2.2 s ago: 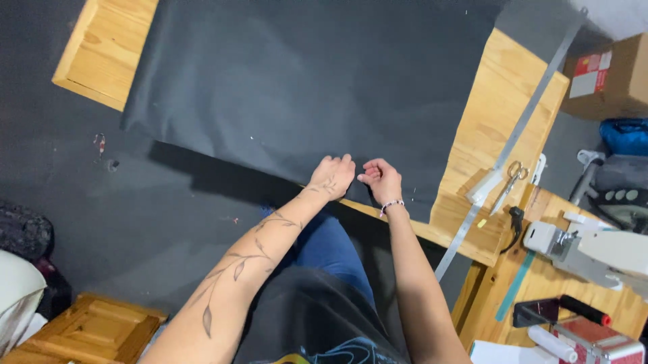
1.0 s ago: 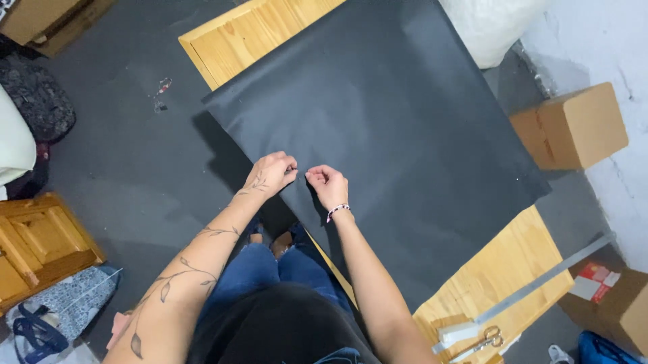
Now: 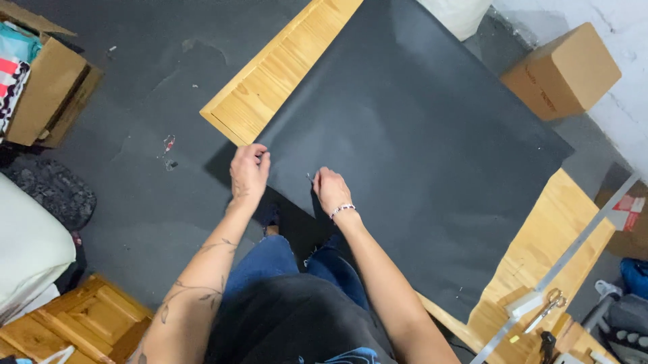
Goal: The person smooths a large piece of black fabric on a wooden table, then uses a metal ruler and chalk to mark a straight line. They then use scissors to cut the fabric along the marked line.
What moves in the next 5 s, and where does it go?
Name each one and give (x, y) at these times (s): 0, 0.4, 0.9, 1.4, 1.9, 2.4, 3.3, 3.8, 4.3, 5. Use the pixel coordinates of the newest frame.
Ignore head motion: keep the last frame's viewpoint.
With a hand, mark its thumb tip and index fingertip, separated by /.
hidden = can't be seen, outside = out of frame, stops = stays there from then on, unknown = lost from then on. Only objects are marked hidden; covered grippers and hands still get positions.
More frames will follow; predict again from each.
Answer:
large black fabric: (410, 152) (402, 148) (403, 148) (402, 143) (413, 144) (419, 143) (432, 123) (428, 122) (426, 122) (447, 121)
small safety pin: (309, 176) (309, 176) (309, 176) (309, 176) (309, 176) (309, 176) (309, 176) (309, 176) (332, 149) (463, 221)
left hand: (265, 156)/(264, 151) (263, 150)/(261, 150) (258, 145)/(259, 145) (255, 134)/(251, 136) (294, 167)/(294, 157) (263, 144)/(276, 144) (323, 88)/(314, 87) (324, 93)/(332, 73) (330, 140)/(337, 143) (370, 184)/(389, 168)
right hand: (317, 178)/(320, 183) (287, 160)/(290, 160) (280, 159)/(285, 156) (275, 143)/(278, 140) (297, 170)/(297, 167) (391, 213)/(388, 213) (449, 242)/(445, 245) (335, 156)/(337, 159) (332, 153)/(336, 157) (457, 227)/(456, 232)

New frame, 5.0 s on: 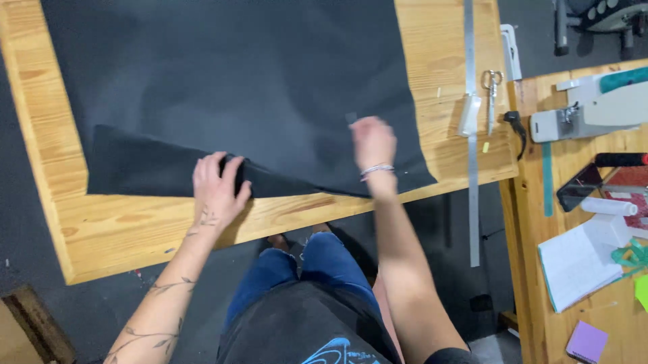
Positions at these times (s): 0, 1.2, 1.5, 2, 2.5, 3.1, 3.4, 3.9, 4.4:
large black fabric: (233, 66) (259, 65) (260, 59) (265, 48) (262, 48) (284, 83) (275, 101) (292, 109) (292, 109)
long metal ruler: (471, 91) (471, 91) (471, 91) (471, 91) (471, 91) (471, 91) (471, 91) (470, 94) (496, 92)
small safety pin: (351, 118) (442, 101) (442, 99) stops
small safety pin: hidden (329, 168) (330, 166) (333, 161) (420, 108) (440, 100) stops
left hand: (245, 184)/(240, 159) (295, 158)/(286, 145) (296, 153)/(287, 139) (299, 151)/(289, 138) (297, 151)/(285, 139) (329, 179)/(311, 172) (309, 180)/(275, 157) (308, 197)/(275, 173) (341, 191)/(335, 170)
right hand: (354, 125)/(359, 128) (441, 95)/(447, 93) (446, 81)/(448, 78) (342, 159)/(341, 151) (429, 111)/(424, 104) (435, 114)/(437, 108) (398, 142)/(412, 119) (472, 168)/(496, 174) (507, 177)/(506, 175)

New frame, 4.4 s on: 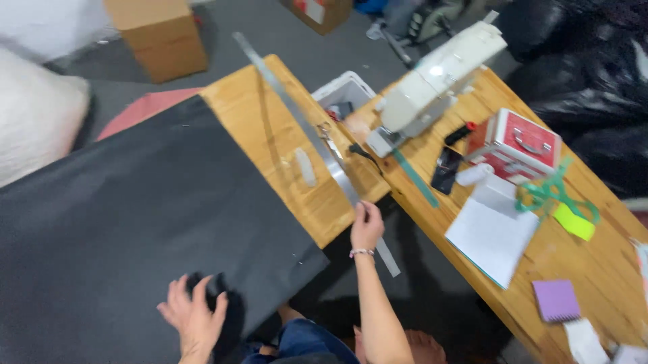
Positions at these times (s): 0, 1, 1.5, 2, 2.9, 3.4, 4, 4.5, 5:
long metal ruler: (319, 145) (153, 337) (161, 336) (154, 353) (111, 359) (115, 354) outside outside outside
small yellow chalk: (346, 182) (346, 182) (346, 182) (327, 196) (290, 226) (287, 244) (251, 268) (243, 269) (270, 253)
left hand: (223, 298)/(208, 280) (111, 363)/(114, 357) outside/(124, 361) outside (177, 336)/(112, 349) (136, 348)/(98, 354) outside outside outside
right hand: (361, 206)/(362, 203) (221, 280)/(224, 269) (311, 180)/(314, 176) (336, 177)/(352, 175) (292, 226)/(292, 224) (289, 243)/(291, 238) (259, 264)/(261, 269) (259, 274)/(254, 275) (277, 249)/(278, 252)

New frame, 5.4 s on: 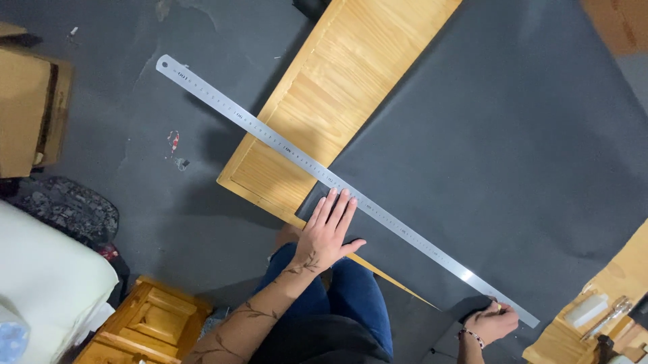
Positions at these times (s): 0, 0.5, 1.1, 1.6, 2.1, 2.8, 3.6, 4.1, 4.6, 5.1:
long metal ruler: (342, 188) (337, 187) (338, 189) (339, 188) (341, 190) (369, 204) (362, 202) (343, 188) (337, 185) (333, 186)
small yellow chalk: (499, 306) (499, 307) (499, 307) (498, 306) (497, 306) (501, 316) (506, 322) hidden hidden hidden
left hand: (366, 240)/(355, 200) (364, 240)/(356, 200) (364, 240)/(356, 200) (364, 241)/(355, 200) (364, 241)/(355, 199) (382, 250)/(374, 209) (372, 248)/(363, 207) (365, 242)/(362, 200) stops
right hand: (498, 307)/(499, 310) (497, 314)/(495, 308) (495, 313)/(494, 311) (490, 312)/(497, 316) (491, 314)/(493, 313) (502, 317)/(505, 311) (507, 323)/(507, 317) (511, 318)/(511, 319) stops

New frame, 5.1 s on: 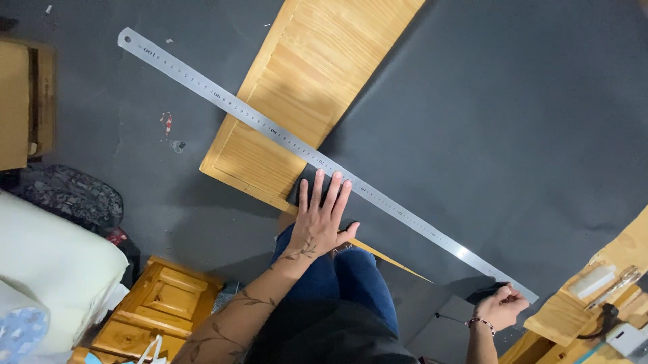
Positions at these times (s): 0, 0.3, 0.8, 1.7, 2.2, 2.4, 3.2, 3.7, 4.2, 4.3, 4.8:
long metal ruler: (326, 165) (325, 164) (327, 164) (327, 165) (326, 166) (320, 163) (458, 251) (477, 269) (472, 264) (470, 262) (461, 254)
small yellow chalk: hidden hidden hidden hidden hidden hidden (523, 304) (543, 320) (545, 312) (547, 310) (541, 302)
left hand: (357, 222)/(349, 181) (357, 223)/(349, 181) (358, 223)/(351, 180) (358, 222)/(350, 181) (363, 223)/(353, 184) (363, 227)/(358, 188) (498, 311)/(525, 301) (505, 321)/(539, 304) (499, 318)/(535, 302) stops
right hand: (510, 291)/(510, 294) (510, 291)/(509, 293) (511, 291)/(509, 294) (510, 293)/(509, 294) (510, 290)/(508, 292) (510, 291)/(512, 294) (526, 304)/(522, 299) (554, 324)/(542, 309) (543, 313)/(551, 310) (548, 311)/(549, 307) (544, 303)/(542, 299)

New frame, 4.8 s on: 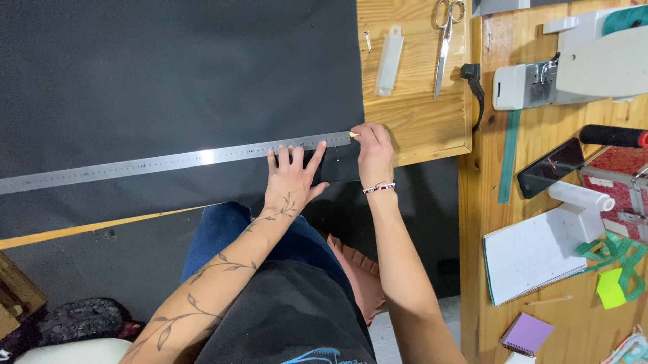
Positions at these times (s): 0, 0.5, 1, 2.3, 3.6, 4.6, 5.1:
long metal ruler: (86, 173) (86, 173) (76, 178) outside outside outside outside
small yellow chalk: (353, 134) (354, 147) (359, 149) hidden hidden hidden hidden
left hand: (325, 184)/(323, 143) (324, 184)/(323, 143) (224, 175)/(221, 151) outside outside outside outside
right hand: (357, 133)/(352, 131) (356, 146)/(351, 144) (363, 150)/(363, 140) outside outside unknown

